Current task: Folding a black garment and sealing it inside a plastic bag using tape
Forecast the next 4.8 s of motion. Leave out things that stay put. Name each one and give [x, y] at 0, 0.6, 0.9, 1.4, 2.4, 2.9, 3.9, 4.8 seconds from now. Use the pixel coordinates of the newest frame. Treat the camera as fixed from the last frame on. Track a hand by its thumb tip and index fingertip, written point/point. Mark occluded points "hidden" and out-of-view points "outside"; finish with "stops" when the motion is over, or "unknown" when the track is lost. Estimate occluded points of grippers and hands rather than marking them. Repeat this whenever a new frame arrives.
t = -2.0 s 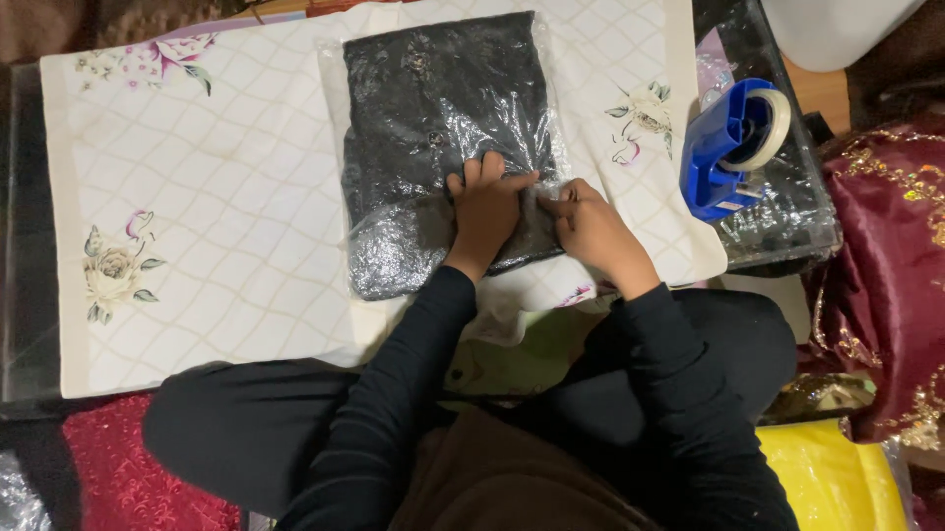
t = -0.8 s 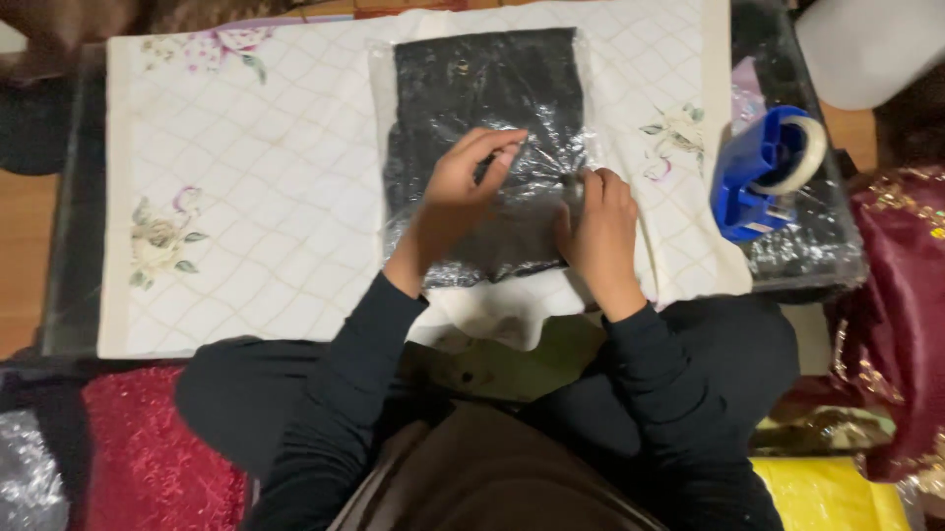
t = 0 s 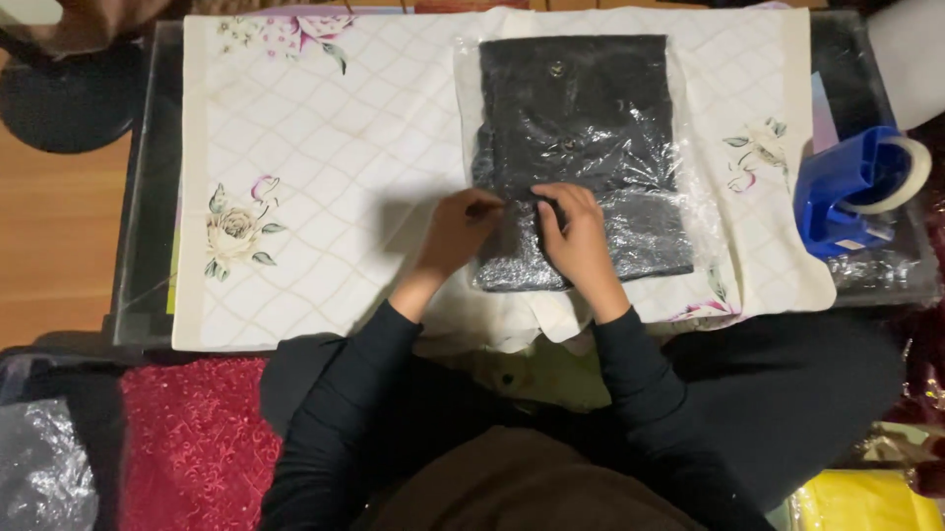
left hand: [502, 216]/[503, 204] [497, 210]/[497, 211] [501, 197]/[506, 218] [512, 224]/[514, 214] [524, 243]/[524, 217] [524, 240]/[524, 219] [533, 239]/[530, 225] [546, 247]/[533, 227]
right hand: [540, 207]/[530, 193] [525, 211]/[513, 197] [529, 211]/[521, 196] [545, 204]/[549, 202] [534, 241]/[527, 241] [533, 239]/[530, 234] [545, 230]/[539, 223] [546, 223]/[543, 221]

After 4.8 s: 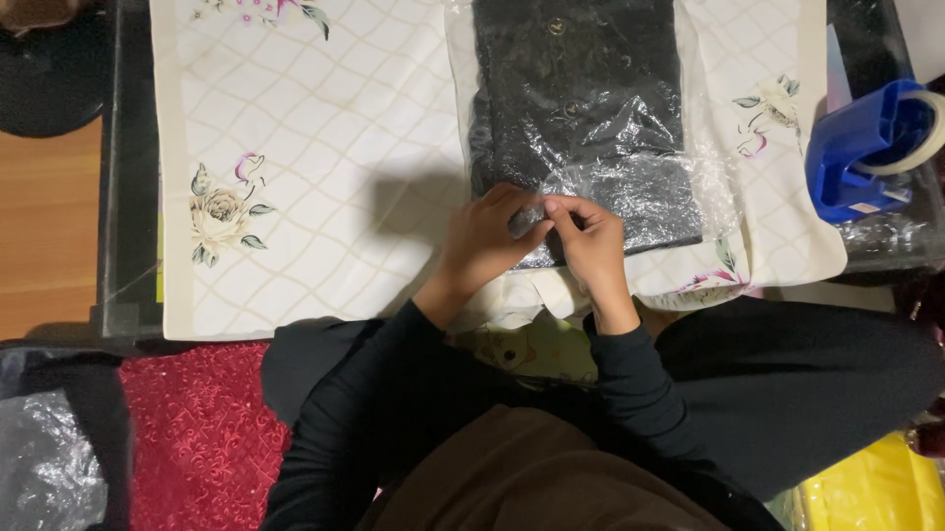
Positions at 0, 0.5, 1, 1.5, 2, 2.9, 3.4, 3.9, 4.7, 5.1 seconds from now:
left hand: [550, 226]/[537, 205] [536, 216]/[532, 205] [527, 207]/[531, 196] [541, 228]/[532, 190] [524, 199]/[529, 191] [533, 206]/[538, 200] stops
right hand: [550, 201]/[546, 198] [546, 204]/[541, 200] [554, 198]/[543, 174] [543, 196]/[543, 195] [550, 200]/[552, 199] [543, 207]/[544, 200] [546, 205]/[546, 202] [539, 207]/[543, 204] [551, 205]/[548, 205] [559, 200]/[554, 181]

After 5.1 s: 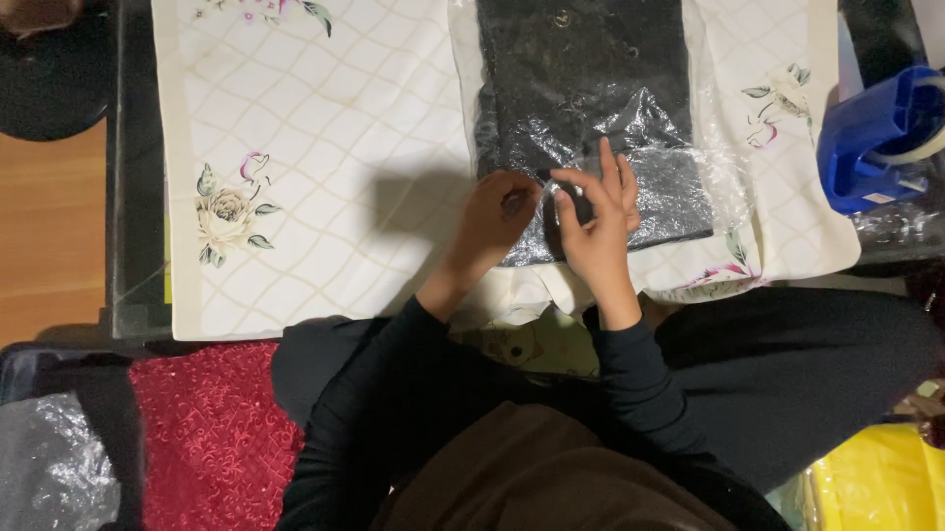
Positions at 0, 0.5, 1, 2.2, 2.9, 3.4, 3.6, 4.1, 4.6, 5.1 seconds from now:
clear plastic bag with black garment: [591, 118] [587, 119] [585, 120] [583, 118] [588, 144] stops
left hand: [534, 199]/[538, 190] [533, 200]/[533, 196] [533, 208]/[534, 201] [516, 180]/[504, 152] [660, 238]/[684, 207] [758, 241]/[779, 215] [770, 233]/[789, 206] [789, 227]/[796, 200] [792, 219]/[801, 205] [795, 220]/[808, 205]
right hand: [561, 196]/[556, 177] [544, 191]/[549, 185] [551, 202]/[553, 199] [596, 174]/[597, 137] [712, 226]/[720, 181] [795, 222]/[809, 187] [828, 223]/[842, 192] [811, 201]/[793, 197] [835, 192]/[819, 192] [846, 197]/[826, 200]

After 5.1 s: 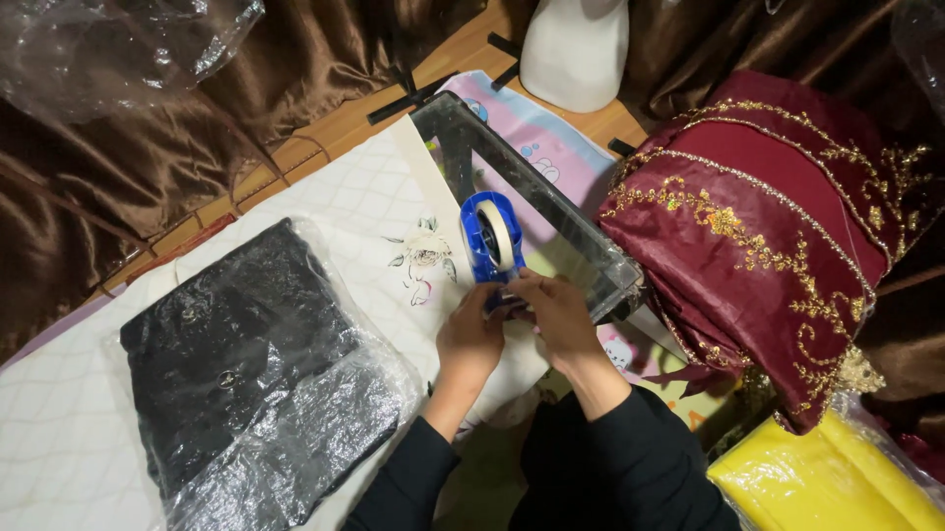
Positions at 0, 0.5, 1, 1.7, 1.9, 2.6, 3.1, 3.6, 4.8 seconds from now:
strip of clear tape: hidden hidden [515, 292] [526, 292] [542, 281] [483, 285] [438, 297] [414, 323] [297, 419]
left hand: [500, 313]/[504, 292] [500, 308]/[502, 289] [498, 308]/[499, 290] [496, 307]/[497, 289] [496, 305]/[495, 284] [485, 286]/[483, 272] [435, 294]/[438, 293] [392, 326]/[396, 323] [253, 482]/[222, 441]
right hand: [511, 280]/[507, 286] [514, 295]/[510, 294] [516, 299]/[509, 306] [540, 289]/[543, 296] [551, 286]/[542, 281] [516, 305]/[488, 285] [455, 313]/[421, 275] [434, 313]/[411, 301] [312, 414]/[303, 416]

